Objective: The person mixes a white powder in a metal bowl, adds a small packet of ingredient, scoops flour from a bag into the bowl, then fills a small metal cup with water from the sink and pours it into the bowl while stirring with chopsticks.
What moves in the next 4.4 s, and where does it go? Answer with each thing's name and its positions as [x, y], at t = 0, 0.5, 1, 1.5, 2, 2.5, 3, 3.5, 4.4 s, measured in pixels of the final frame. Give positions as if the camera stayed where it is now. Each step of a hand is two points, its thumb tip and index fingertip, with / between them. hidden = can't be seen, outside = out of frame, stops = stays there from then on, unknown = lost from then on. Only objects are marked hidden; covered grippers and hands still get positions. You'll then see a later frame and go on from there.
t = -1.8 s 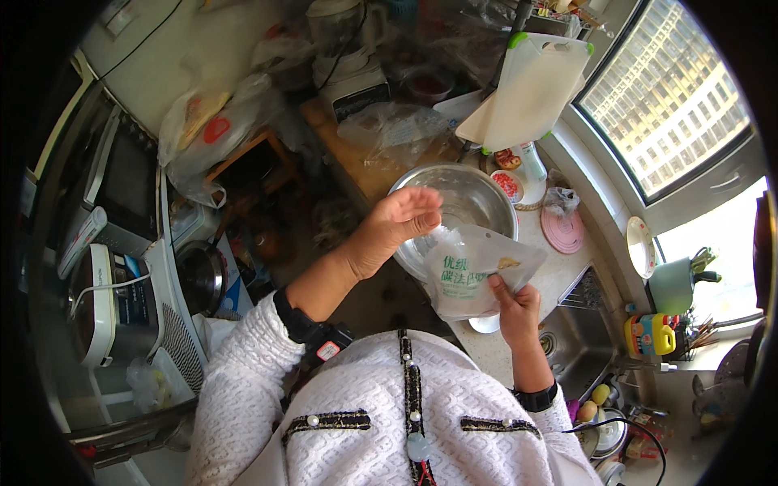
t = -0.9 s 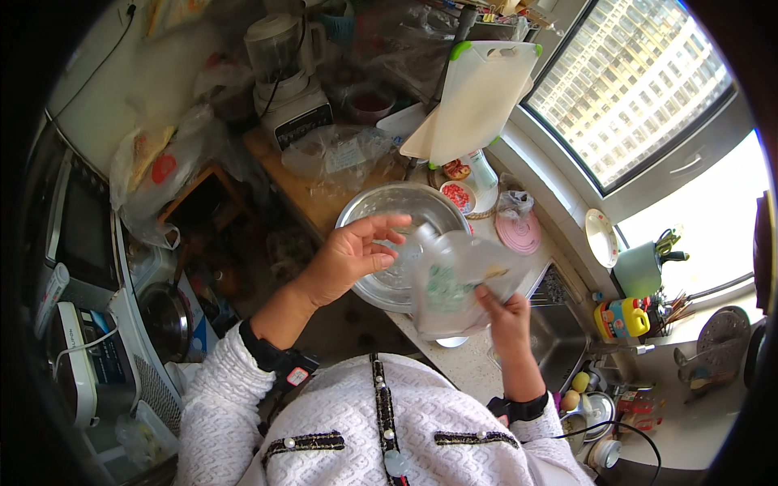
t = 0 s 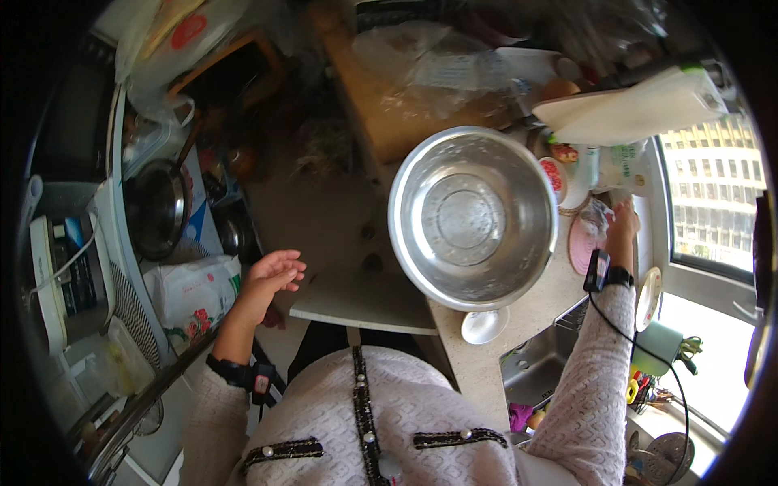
long metal spoon: hidden hidden hidden hidden [391, 212] [369, 247] [433, 335] [478, 410] hidden
left hand: [293, 271]/[298, 256] [295, 297]/[300, 283] [289, 306]/[295, 294] [285, 300]/[288, 289] [282, 299]/[285, 288] [272, 295]/[277, 284] [258, 284]/[266, 273] [237, 274]/[244, 261] [153, 271]/[161, 268]
right hand: [628, 197]/[622, 200] [382, 299]/[384, 303] [380, 248]/[385, 247] [405, 213]/[410, 214] [400, 216]/[395, 217] [384, 274]/[380, 275] [491, 343]/[482, 340] [486, 393]/[488, 394] [430, 345]/[431, 347]

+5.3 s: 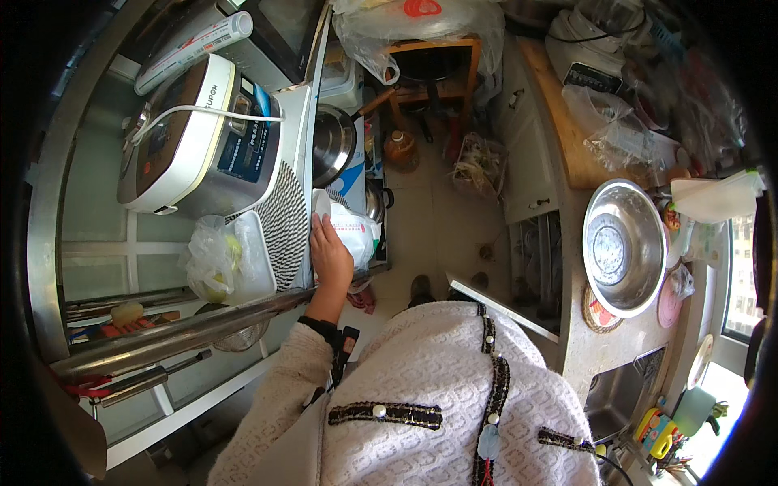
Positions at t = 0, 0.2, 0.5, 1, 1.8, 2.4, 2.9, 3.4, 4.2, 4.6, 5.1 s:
white cabinet door: [503, 306] [503, 306] [492, 301] [487, 270] [523, 258] stops
large white flour bag with red and green print: [353, 233] [352, 232] [350, 233] [335, 219] [343, 222] [349, 229] [351, 232] [345, 238] [343, 229] [344, 228] [356, 243]
left hand: [336, 238]/[326, 214] [335, 245]/[322, 231] [334, 239]/[329, 232] [371, 229]/[354, 217] [356, 276]/[350, 260] [347, 290]/[344, 286] [347, 296]/[345, 293] [349, 293]/[346, 294] [350, 299]/[347, 296] [352, 296]/[348, 295] [352, 286]/[348, 289]
right hand: [533, 372]/[531, 377] [535, 375]/[534, 381] [522, 325]/[524, 333] [478, 295]/[480, 282] [346, 256]/[341, 257] [338, 245]/[335, 241] [336, 262]/[334, 262] [314, 248]/[309, 237] [329, 272]/[328, 266] [318, 263]/[320, 259] [351, 233]/[351, 226]

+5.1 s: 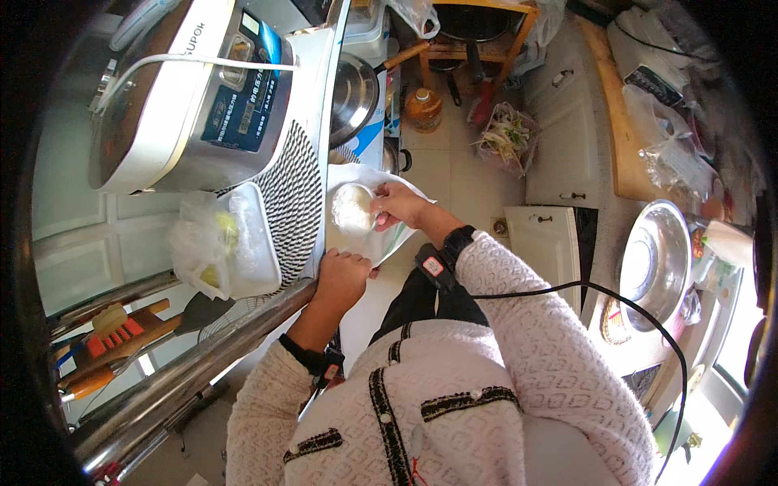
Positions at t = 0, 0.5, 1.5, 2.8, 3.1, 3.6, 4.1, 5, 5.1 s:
large white flour bag with red and green print: [374, 219] [364, 224] [361, 207] [356, 210] [370, 199] [370, 199] [372, 197] [377, 216] [376, 220]
small white scoop bowl: [354, 208] [396, 199] [653, 273] [387, 215] hidden hidden hidden [350, 202] [354, 204]
right hand: [370, 208]/[368, 196] [424, 205]/[415, 192] [649, 287]/[668, 282] [421, 221]/[424, 200] [338, 209]/[334, 190] [318, 199]/[307, 201] [326, 229]/[320, 227] [356, 198]/[363, 184] [364, 201]/[369, 190]

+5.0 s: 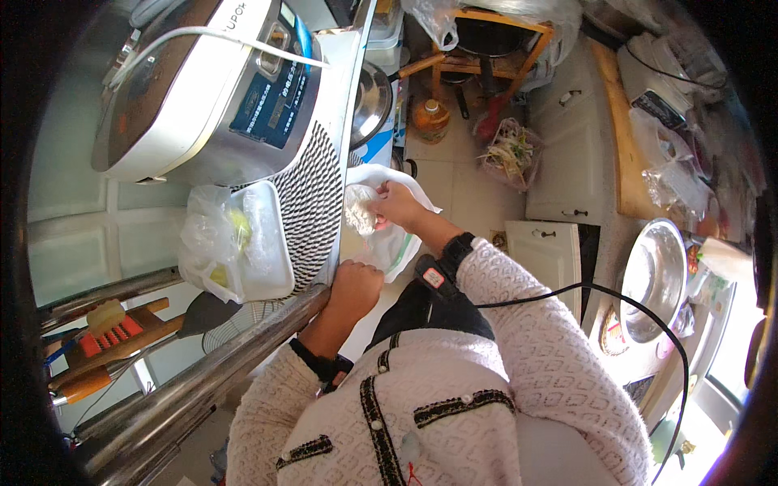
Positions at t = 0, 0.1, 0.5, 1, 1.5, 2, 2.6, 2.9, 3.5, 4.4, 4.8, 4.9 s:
large white flour bag with red and green print: [389, 225] [388, 228] [370, 236] [373, 215] [371, 213] [370, 214] [371, 215] [372, 215] [372, 214] [386, 214] stops
small white scoop bowl: [361, 209] [365, 211] [411, 208] [660, 276] [650, 296] [653, 296] [671, 303] [668, 277] [463, 215] hidden hidden hidden
right hand: [368, 206]/[375, 191] [377, 209]/[381, 197] [435, 214]/[431, 204] [666, 295]/[665, 290] [656, 303]/[661, 307] [660, 304]/[662, 307] [674, 322]/[672, 317] [667, 299]/[665, 292] [493, 229]/[486, 213] [347, 229]/[343, 215] [334, 239]/[328, 227] [337, 241]/[334, 230]

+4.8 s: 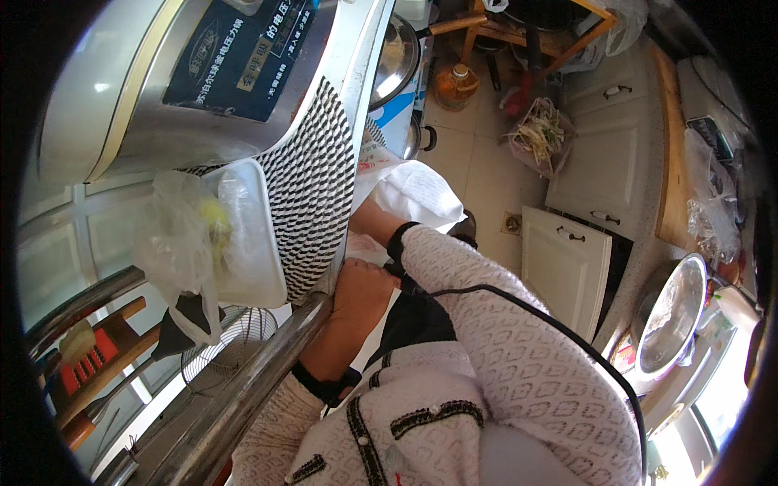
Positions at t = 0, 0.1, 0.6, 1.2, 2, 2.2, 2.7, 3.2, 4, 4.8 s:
large white flour bag with red and green print: [404, 204] [408, 201] [411, 205] [411, 220] [411, 242] [411, 248] [421, 233] [427, 249] [448, 298] [416, 217]
small white scoop bowl: hidden hidden [363, 197] [361, 216] [365, 218] [367, 219] [369, 220] [380, 209] [652, 296] [680, 374]
left hand: [382, 282]/[375, 282] [381, 282]/[377, 279] [383, 282]/[380, 281] [382, 283]/[378, 282] [384, 283]/[378, 284] [385, 284]/[379, 283] [383, 284]/[379, 283] [384, 282]/[377, 280] [367, 214]/[359, 211] [381, 162]/[371, 119]
right hand: [338, 214]/[332, 200] [341, 216]/[338, 202] [361, 216]/[353, 198] [378, 208]/[372, 195] [384, 183]/[376, 163] [393, 177]/[391, 157] [389, 214]/[382, 188] [401, 209]/[398, 187] [644, 313]/[651, 283] [669, 383]/[670, 383]

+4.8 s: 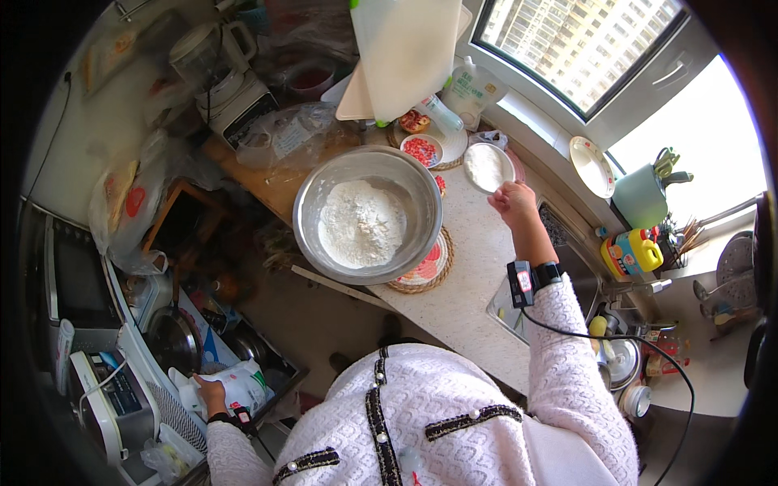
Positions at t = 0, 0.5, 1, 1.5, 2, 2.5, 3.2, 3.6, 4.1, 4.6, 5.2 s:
large steel mixing bowl: [367, 215] [367, 215] [383, 224] [408, 241] [407, 240] [417, 238] stops
large white flour bag with red and green print: [231, 389] [236, 343] [236, 343] hidden hidden hidden hidden hidden hidden hidden hidden
small white scoop bowl: [489, 168] [518, 173] stops
steel bowl of chopped filling with chopsticks: hidden hidden [585, 394] [585, 394] [585, 394] [585, 394] [588, 406] [613, 419] [612, 442] [610, 442] [625, 442]
left hand: [216, 381]/[194, 370] [310, 269]/[318, 272] [331, 262]/[332, 248] [349, 262]/[352, 253] [340, 256]/[344, 248] [324, 209]/[304, 188] [494, 272]/[492, 252] [503, 270]/[503, 251] [478, 265]/[479, 249] [477, 270]/[477, 255] [493, 261]/[494, 251]
right hand: [501, 184]/[504, 182] [517, 189]/[520, 189] [487, 219]/[482, 224] [479, 260]/[484, 248] [493, 292]/[499, 281] [542, 409]/[533, 409] [557, 427]/[553, 425] [578, 437]/[576, 433] [588, 444]/[589, 438] [594, 451]/[589, 441] [641, 370]/[640, 366]

